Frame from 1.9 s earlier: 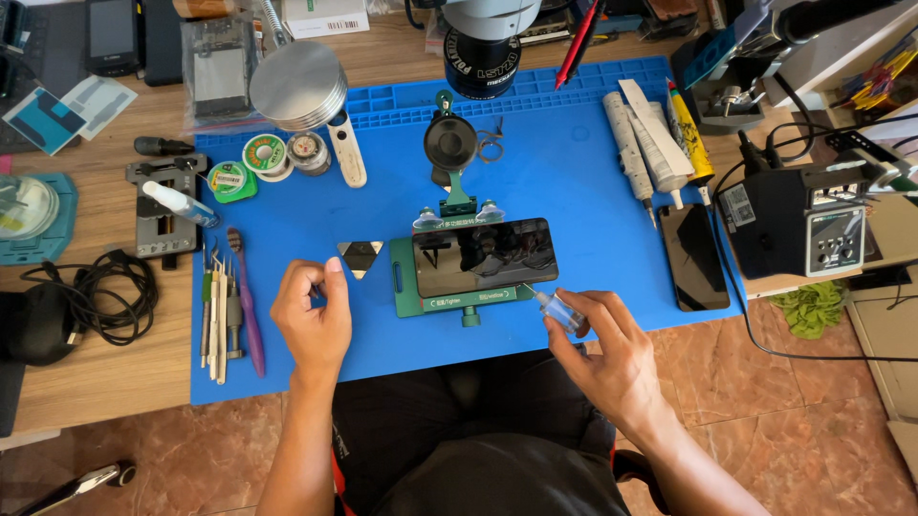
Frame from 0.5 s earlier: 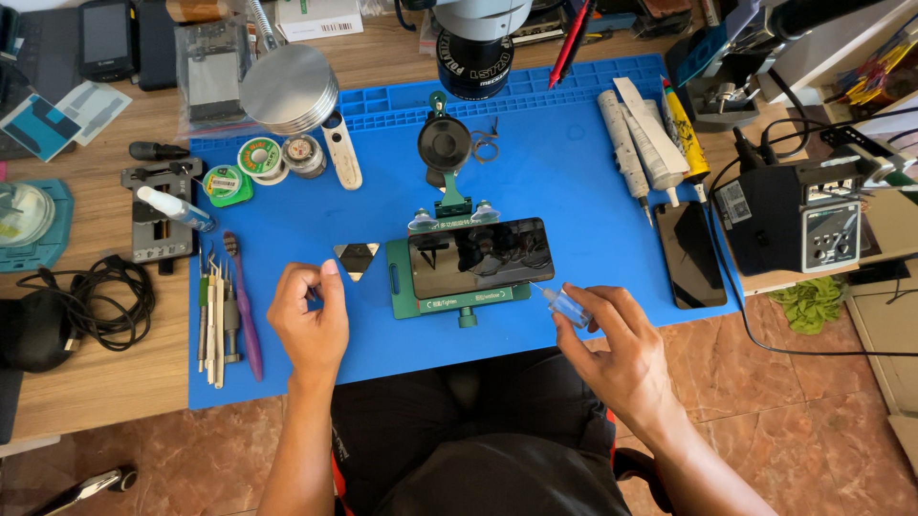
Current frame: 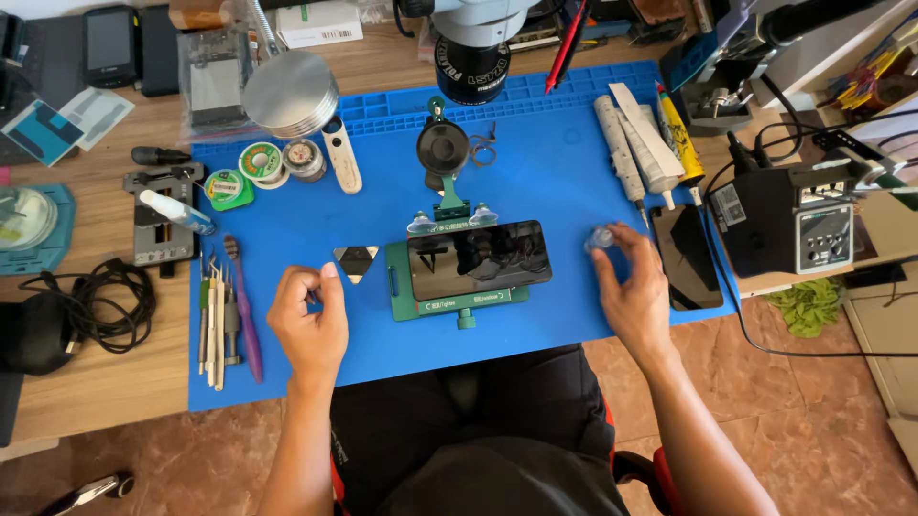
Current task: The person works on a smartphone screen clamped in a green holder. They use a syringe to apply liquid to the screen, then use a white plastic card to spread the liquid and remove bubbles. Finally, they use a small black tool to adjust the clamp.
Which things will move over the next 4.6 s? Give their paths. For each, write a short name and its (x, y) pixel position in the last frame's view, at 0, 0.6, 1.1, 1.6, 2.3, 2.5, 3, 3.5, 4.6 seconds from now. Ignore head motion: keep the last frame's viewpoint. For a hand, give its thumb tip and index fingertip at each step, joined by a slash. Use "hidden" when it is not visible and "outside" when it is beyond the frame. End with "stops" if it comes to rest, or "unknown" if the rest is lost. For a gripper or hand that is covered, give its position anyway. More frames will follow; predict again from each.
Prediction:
black triangular pry pick: (356, 261) (356, 261) (356, 261) (356, 261) (356, 261) (351, 262) (439, 291) (482, 297) (476, 295)
left hand: (323, 262)/(329, 301) (323, 263)/(324, 298) (322, 262)/(327, 297) (317, 262)/(323, 299) (344, 265)/(326, 253) (363, 277)/(334, 260) (434, 292)/(420, 286) (323, 187)/(328, 178) (373, 192)/(378, 180)
right hand: (596, 252)/(613, 234) (540, 299)/(526, 287) (550, 294)/(538, 286) (531, 293)/(518, 288) (442, 287)/(431, 282) (542, 228)/(554, 269) (445, 326)/(443, 265) (483, 300)/(481, 294) (474, 294)/(470, 293)

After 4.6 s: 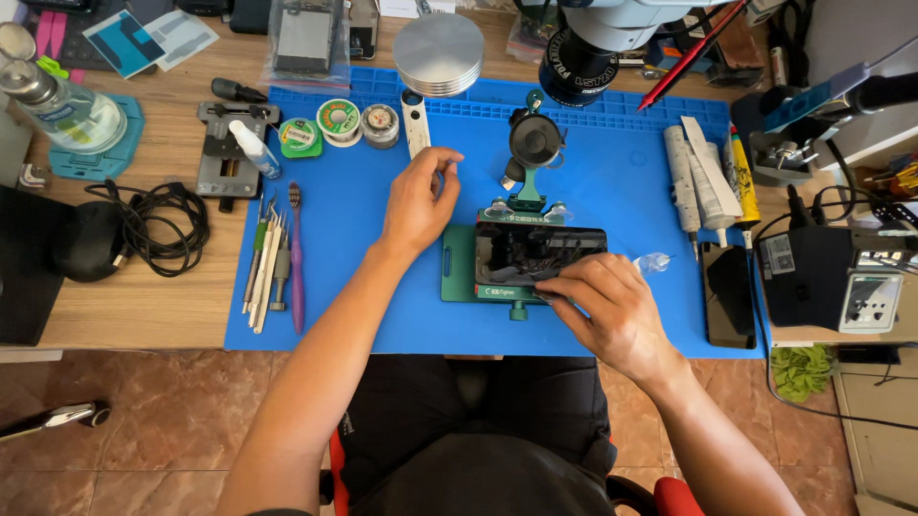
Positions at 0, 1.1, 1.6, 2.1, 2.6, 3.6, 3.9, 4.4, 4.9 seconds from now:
black triangular pry pick: (541, 291) hidden hidden (581, 186) stops
white plastic card strip: (711, 166) (711, 166) (711, 166) (711, 166) (716, 121) (674, 233) (641, 166) (596, 201) (600, 204)
small clear suction cup on green mount: (498, 211) (498, 211) (498, 211) (498, 211) (498, 211) (498, 211) (498, 211) (495, 211) (487, 162)
left hand: (450, 172)/(460, 161) (447, 172)/(458, 161) (461, 165)/(467, 157) (465, 163)/(464, 163) (457, 158)/(457, 158) (451, 163)/(453, 157) (468, 194)/(475, 186) (482, 217)/(486, 205) (478, 173)/(481, 166)
right hand: (546, 288)/(544, 287) (528, 288)/(520, 289) (506, 281)/(494, 277) (719, 164)/(729, 160) (720, 142)/(726, 132) (524, 217)/(533, 218) (614, 197)/(621, 175) (564, 218)/(556, 209) (561, 217)/(557, 206)

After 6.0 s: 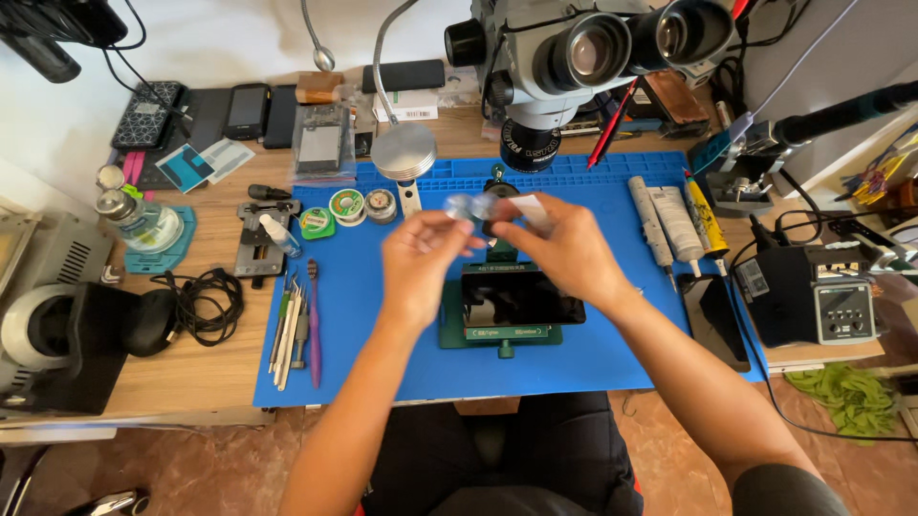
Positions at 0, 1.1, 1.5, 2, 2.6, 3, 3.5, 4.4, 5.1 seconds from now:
white plastic card strip: (531, 211) (619, 262) (587, 250) (582, 237) (587, 240) (575, 240) (563, 237) (635, 249) (569, 241)
small clear suction cup on green mount: (483, 208) (462, 194) stops
green arm with round black suction pad: (501, 204) (501, 204) (501, 204) (500, 214) (421, 218) (376, 240) (354, 262) (341, 267) (341, 267)
left hand: (468, 225)/(461, 217) (454, 228)/(451, 225) (449, 236)/(457, 232) (506, 248)/(506, 228) (437, 248)/(439, 228) (388, 260)/(368, 234) (362, 279)/(350, 255) (363, 268)/(369, 257) (448, 249)/(459, 239)
right hand: (497, 231)/(499, 217) (501, 266)/(507, 264) (473, 269)/(484, 268) (556, 241)/(559, 231) (561, 244)/(566, 238) (548, 243)/(553, 241) (537, 243)/(545, 240) (519, 246)/(520, 246) (475, 268)/(481, 266)

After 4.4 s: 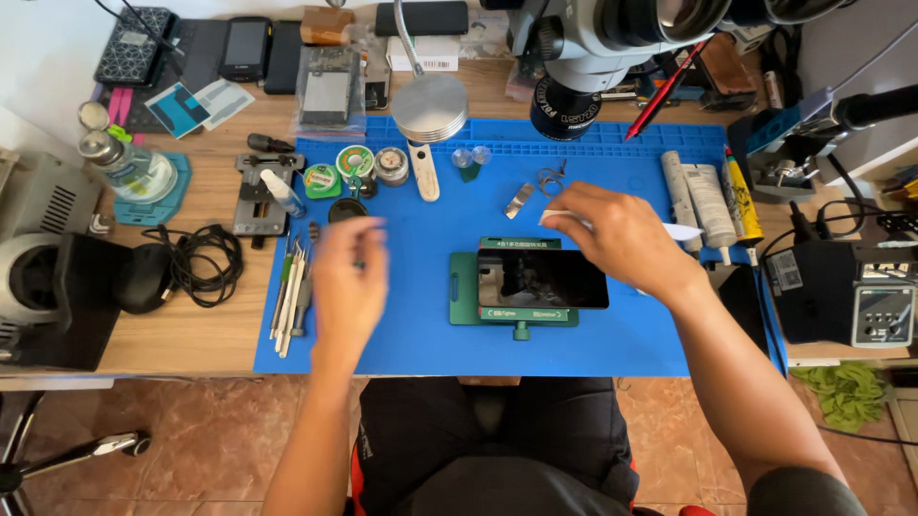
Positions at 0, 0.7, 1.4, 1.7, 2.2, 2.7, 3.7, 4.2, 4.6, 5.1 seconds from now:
white plastic card strip: (677, 232) (602, 219) (610, 224) (610, 224) (607, 231) (610, 242) (568, 242) (594, 241) (722, 227) (712, 219)
left hand: (373, 234)/(380, 222) (464, 216)/(477, 206) stops
right hand: (546, 220)/(547, 220) (495, 241)/(502, 239) (493, 246)/(498, 244) (488, 242)/(494, 242) (491, 243)/(498, 246) (483, 243)/(492, 245) (553, 245)/(559, 243) (575, 244)/(580, 244) (601, 233)/(600, 234) (596, 248)/(599, 238)

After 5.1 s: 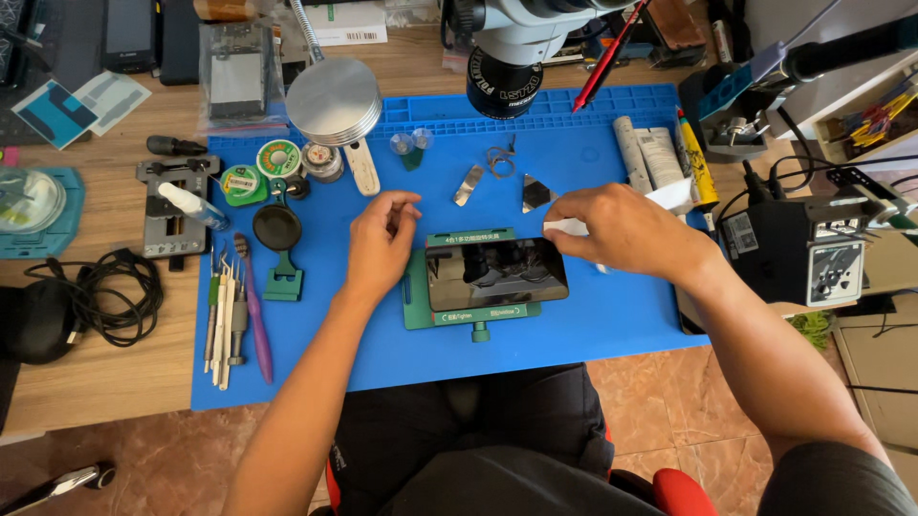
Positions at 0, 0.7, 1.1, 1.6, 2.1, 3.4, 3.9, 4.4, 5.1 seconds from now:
white plastic card strip: (664, 196) (651, 184) (646, 187) (638, 191) (644, 188) (625, 188) (628, 196) (619, 192) (589, 215)
right hand: (548, 237)/(550, 225) (541, 235)/(540, 222) (544, 234)/(542, 225) (532, 234)/(534, 228) (541, 235)/(539, 228) (521, 230)/(524, 232) (517, 236)/(523, 233) (517, 233)/(520, 232) (468, 243)/(476, 238)

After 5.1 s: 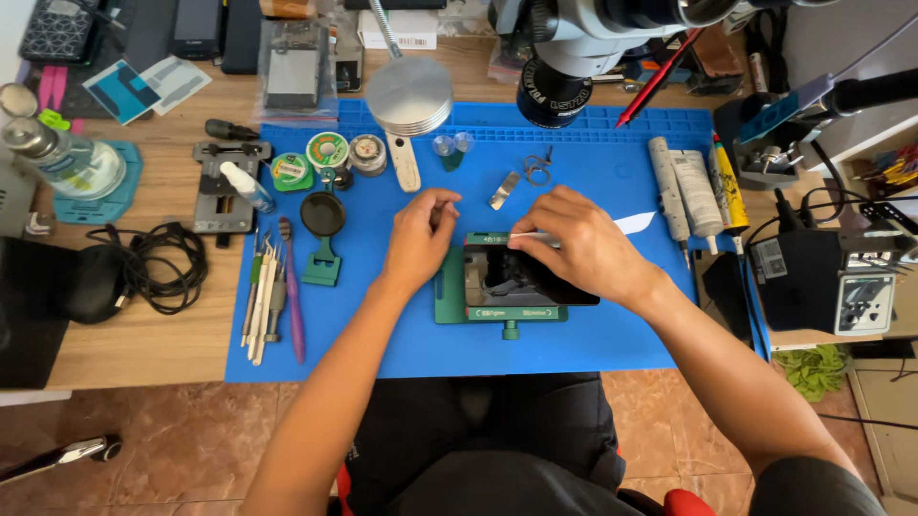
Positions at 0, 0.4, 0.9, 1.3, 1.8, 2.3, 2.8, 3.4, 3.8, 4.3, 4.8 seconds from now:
white plastic card strip: (633, 224) (585, 225) (583, 226) (635, 317) (509, 443) (534, 454) (556, 443) (586, 422) (603, 409) (603, 398) (599, 401)
left hand: (449, 212)/(459, 204) (448, 212)/(459, 204) (447, 214)/(458, 206) (454, 204)/(457, 206) (477, 238)/(484, 234) (474, 237)/(490, 232) (470, 248)/(480, 239) (463, 248)/(471, 235) (461, 252)/(462, 246) stops
right hand: (511, 242)/(518, 238) (463, 245)/(472, 239) (467, 246)/(470, 242) (613, 302)/(640, 317) (515, 323)/(493, 346) (506, 327)/(514, 351) (523, 332)/(487, 347) (534, 353)/(534, 368) (611, 298)/(600, 279) (600, 294)/(597, 281) (599, 295)/(594, 281)

